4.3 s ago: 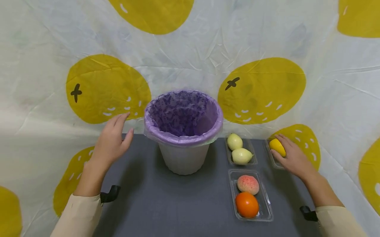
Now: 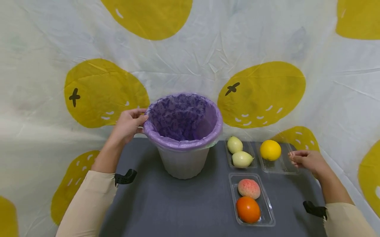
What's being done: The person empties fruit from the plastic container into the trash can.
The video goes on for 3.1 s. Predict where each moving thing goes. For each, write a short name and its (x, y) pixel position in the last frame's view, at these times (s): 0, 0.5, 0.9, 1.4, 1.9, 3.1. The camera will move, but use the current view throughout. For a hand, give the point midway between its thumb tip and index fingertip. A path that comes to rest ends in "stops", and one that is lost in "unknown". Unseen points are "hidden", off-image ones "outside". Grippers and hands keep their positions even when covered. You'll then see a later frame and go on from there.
clear plastic container: (278, 159) (271, 150) (263, 138) (255, 129) (247, 115) (208, 88)
yellow lemon: (270, 150) (264, 144) (259, 145) (252, 138) (246, 124) (206, 99)
right hand: (294, 155) (287, 145) (281, 138) (274, 128) (267, 113) (230, 86)

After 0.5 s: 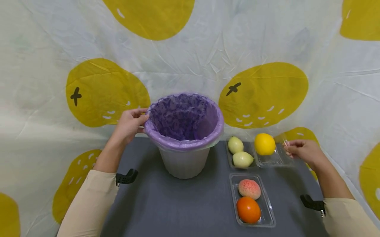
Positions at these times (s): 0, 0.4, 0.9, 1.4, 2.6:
clear plastic container: (273, 151) (264, 138) (256, 129) (249, 115) (209, 88)
yellow lemon: (265, 144) (260, 146) (253, 138) (247, 124) (208, 99)
right hand: (289, 146) (282, 139) (275, 128) (268, 113) (231, 86)

